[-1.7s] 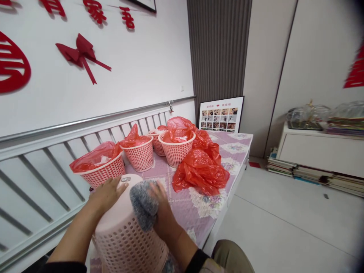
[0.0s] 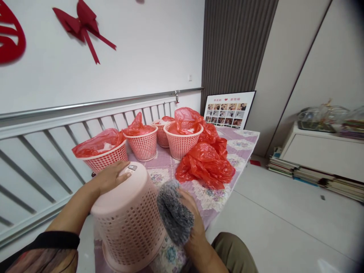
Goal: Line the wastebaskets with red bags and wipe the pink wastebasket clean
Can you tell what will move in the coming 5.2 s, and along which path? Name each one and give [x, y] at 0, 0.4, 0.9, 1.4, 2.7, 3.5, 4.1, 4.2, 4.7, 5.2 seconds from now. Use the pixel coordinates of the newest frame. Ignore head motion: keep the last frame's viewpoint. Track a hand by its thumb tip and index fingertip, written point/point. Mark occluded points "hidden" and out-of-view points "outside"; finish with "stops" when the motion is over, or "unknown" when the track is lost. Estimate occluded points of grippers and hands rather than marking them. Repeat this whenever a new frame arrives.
grey cleaning cloth: [174, 212] [152, 225] [180, 234] [162, 216] [158, 256] [168, 235] [138, 214] [145, 225] [167, 246] [123, 240]
left hand: [130, 173]/[129, 162] [131, 173]/[130, 162] [134, 179]/[135, 165] [136, 181]/[137, 166] [130, 181]/[129, 167] stops
right hand: [172, 216]/[173, 200] [156, 230]/[152, 224] [180, 227]/[178, 223] [162, 222]/[161, 216] [162, 251]/[157, 246] [171, 234]/[166, 237] [146, 226]/[137, 216] [150, 234]/[142, 227] [171, 245]/[163, 241] [126, 254]/[120, 247]

